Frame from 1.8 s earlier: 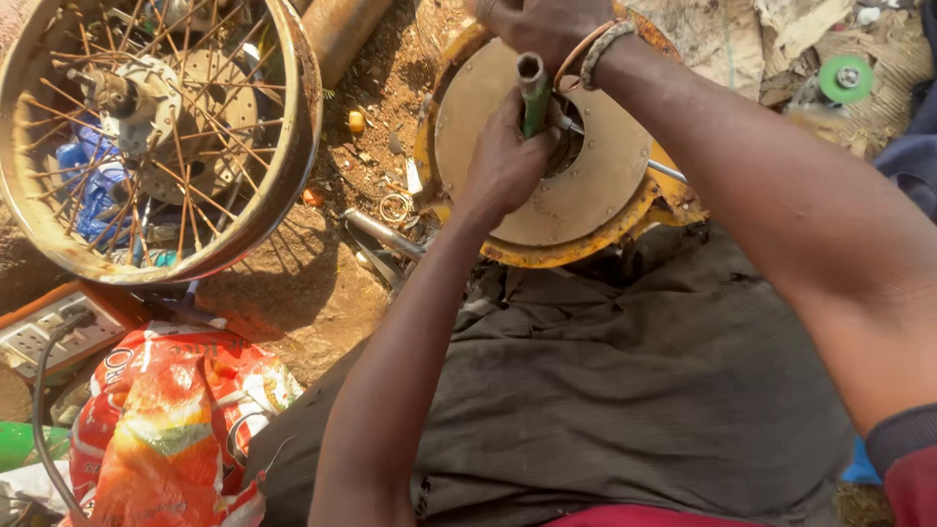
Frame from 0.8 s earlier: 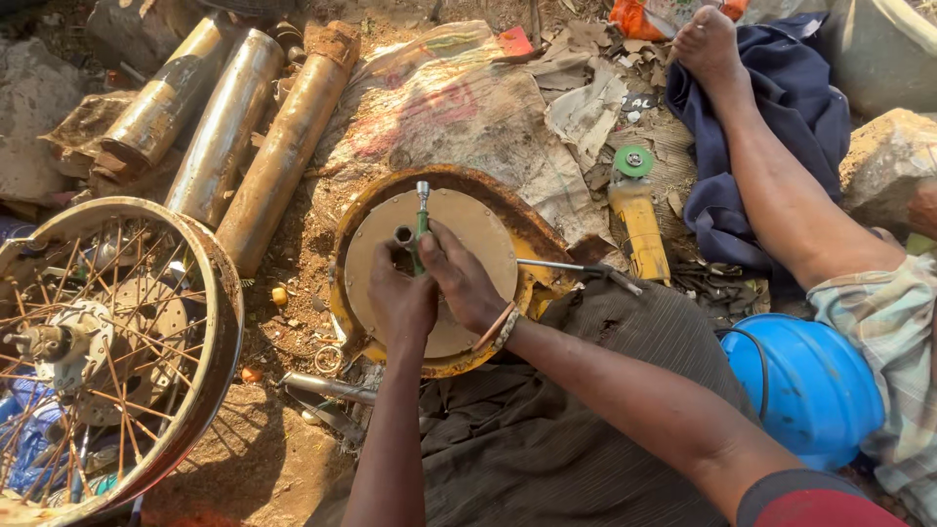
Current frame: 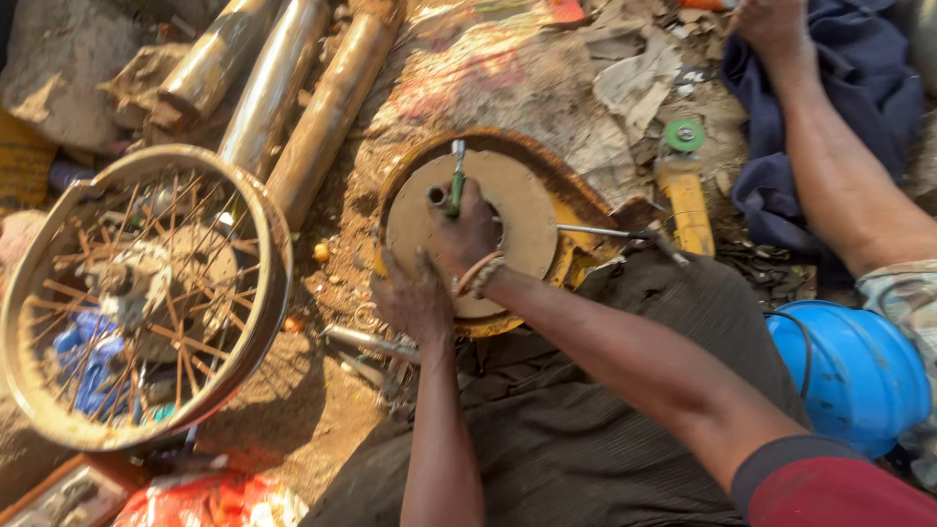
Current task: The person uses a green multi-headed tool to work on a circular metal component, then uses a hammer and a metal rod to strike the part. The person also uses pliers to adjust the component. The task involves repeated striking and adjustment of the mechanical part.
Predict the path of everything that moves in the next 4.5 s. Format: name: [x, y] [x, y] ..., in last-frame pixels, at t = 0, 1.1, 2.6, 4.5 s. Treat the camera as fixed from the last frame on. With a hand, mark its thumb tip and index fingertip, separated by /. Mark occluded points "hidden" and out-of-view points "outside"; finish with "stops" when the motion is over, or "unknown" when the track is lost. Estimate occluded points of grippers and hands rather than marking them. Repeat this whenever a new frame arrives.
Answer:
green four-way socket wrench: [454, 198] [500, 191] [507, 186] [481, 184]
round yellow metal housing with impeller disc: [476, 230] [497, 215] [503, 218] [483, 242]
left hand: [420, 250]/[381, 250] [443, 239]/[401, 240] [455, 253]/[406, 246] unknown
right hand: [425, 200]/[442, 195] [470, 211]/[486, 189] [487, 203]/[510, 204] [490, 207]/[497, 209]

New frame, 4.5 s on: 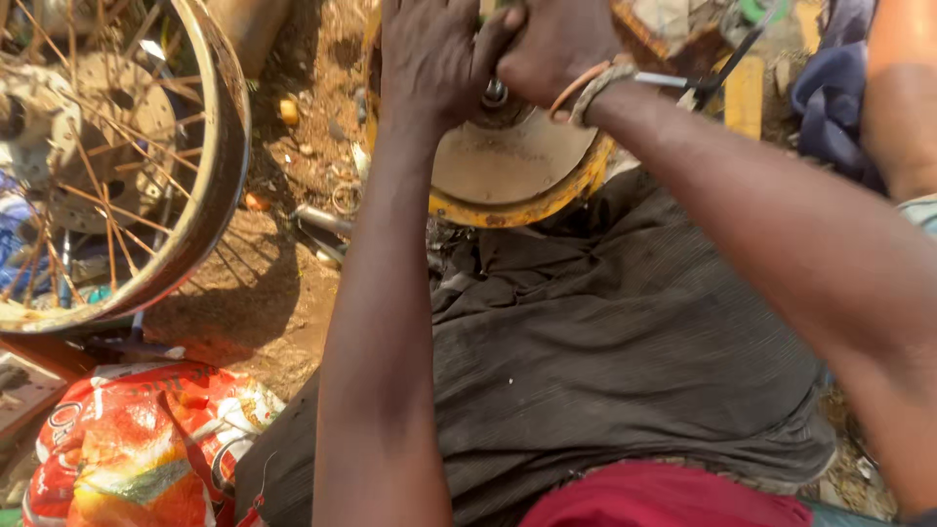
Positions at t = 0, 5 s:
round yellow metal housing with impeller disc: [495, 102] [522, 93]

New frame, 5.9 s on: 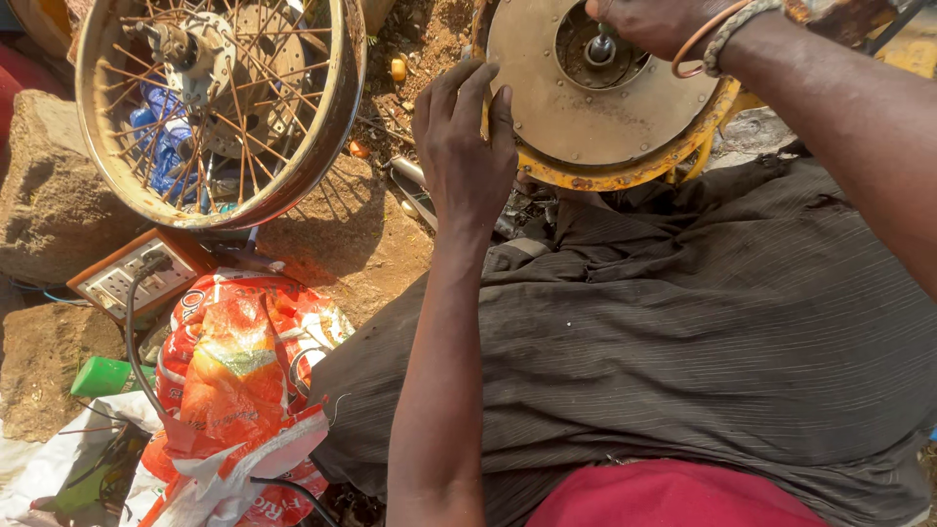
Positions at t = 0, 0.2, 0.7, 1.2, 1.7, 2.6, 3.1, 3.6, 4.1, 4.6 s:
green four-way socket wrench: [603, 22] outside [624, 8] [628, 23] [653, 3] outside outside outside [645, 1] [636, 16]
left hand: [503, 93]/[490, 68] [587, 58]/outside [595, 28]/outside [603, 31]/outside [612, 8]/outside unknown
right hand: [574, 15]/[598, 15] [582, 24]/[614, 10] [596, 35]/[626, 48] [607, 48]/[653, 59] [614, 44]/[629, 48] [600, 25]/[627, 18] unknown

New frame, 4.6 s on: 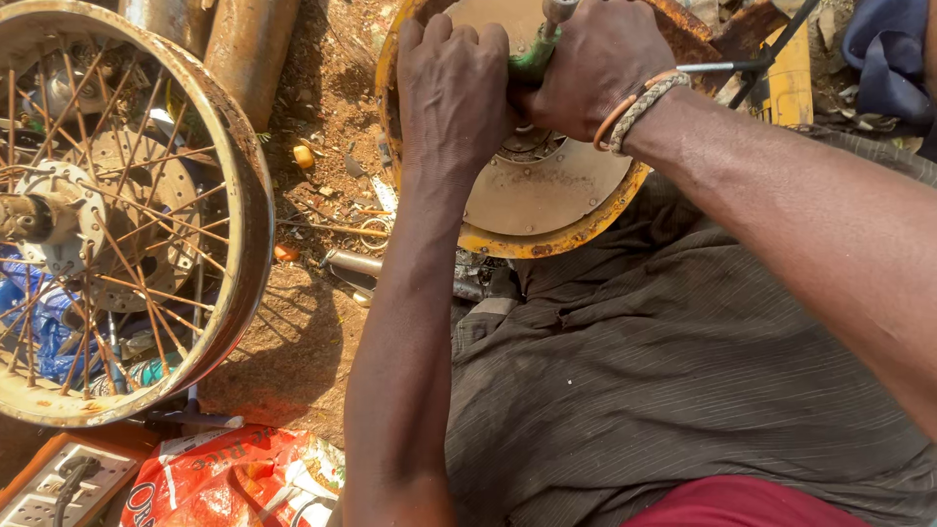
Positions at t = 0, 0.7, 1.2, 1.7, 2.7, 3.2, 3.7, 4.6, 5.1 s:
green four-way socket wrench: [533, 59] [505, 86] [489, 71] [513, 115] [543, 71] [525, 60] [520, 108] [524, 62] [514, 96]
left hand: [493, 78]/[484, 72] [485, 122]/[468, 104] [478, 94]/[457, 119] [539, 125]/[548, 121] [546, 128]/[538, 140] outside/[453, 1] [546, 165]/[550, 160] [503, 129]/[490, 114] [606, 215]/[565, 203]
right hand: [510, 89]/[556, 73] [508, 108]/[514, 48] outside [375, 37]/[373, 53] outside [579, 24]/[557, 24] [349, 18]/outside outside outside

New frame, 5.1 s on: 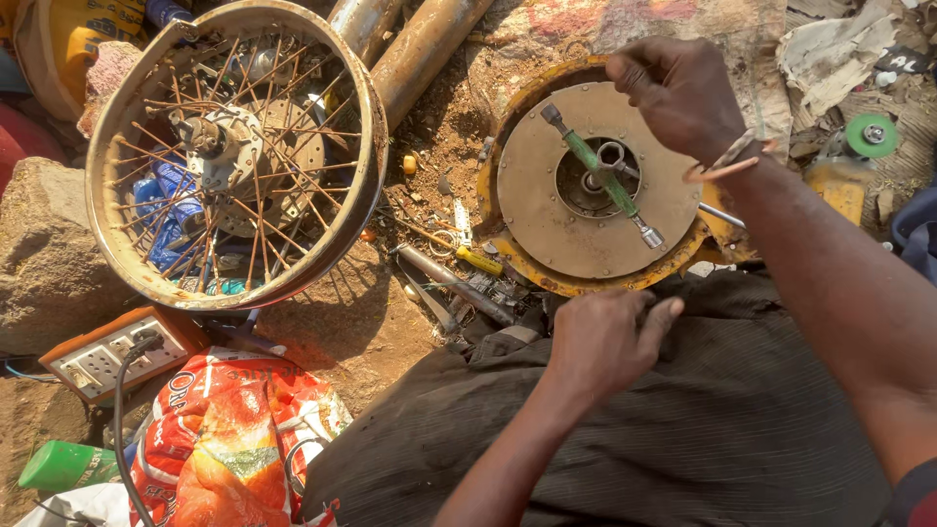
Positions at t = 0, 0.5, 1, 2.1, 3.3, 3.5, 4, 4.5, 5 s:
green four-way socket wrench: [602, 171] [616, 157] [649, 153] [665, 280] [806, 164] [727, 230] [731, 244] [657, 159] [624, 160]
left hand: [649, 286]/[617, 268] [526, 289]/[520, 288] [522, 265]/[520, 265] [586, 311]/[578, 271] [503, 258]/[504, 252] [500, 259]/[501, 253] [530, 261]/[531, 256] [523, 260]/[515, 258] [544, 261]/[536, 256]
right hand: [611, 66]/[618, 54] [611, 157]/[652, 147] [666, 146]/[707, 137] [720, 275]/[713, 271] [849, 232]/[844, 215] [779, 243]/[780, 253] [782, 262]/[755, 247] [703, 162]/[714, 142] [661, 154]/[658, 121]

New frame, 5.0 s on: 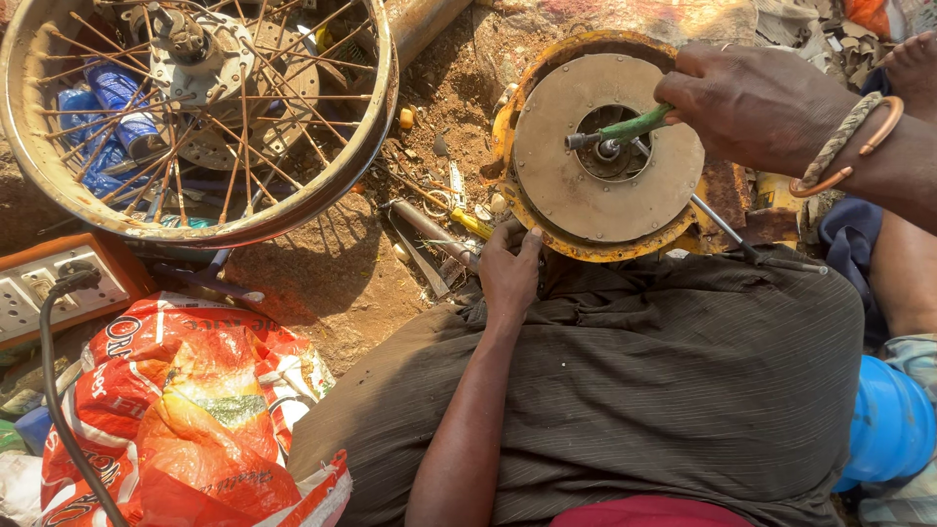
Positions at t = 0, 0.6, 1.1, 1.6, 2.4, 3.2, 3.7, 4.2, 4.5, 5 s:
left hand: [536, 229]/[524, 227] [542, 227]/[532, 228] [544, 227]/[535, 226] [544, 226]/[536, 226] [546, 227]/[538, 226] [548, 226]/[539, 226] [549, 227]/[538, 226] [549, 227]/[539, 226] [549, 228]/[538, 227] [551, 224]/[542, 235]
right hand: [674, 121]/[674, 89] [679, 127]/[654, 103] [677, 124]/[691, 100] [703, 118]/[714, 105] [688, 118]/[682, 94] [679, 140]/[645, 112] [693, 131]/[659, 99] [698, 131]/[698, 98] [698, 132]/[666, 107] [688, 123]/[670, 99]

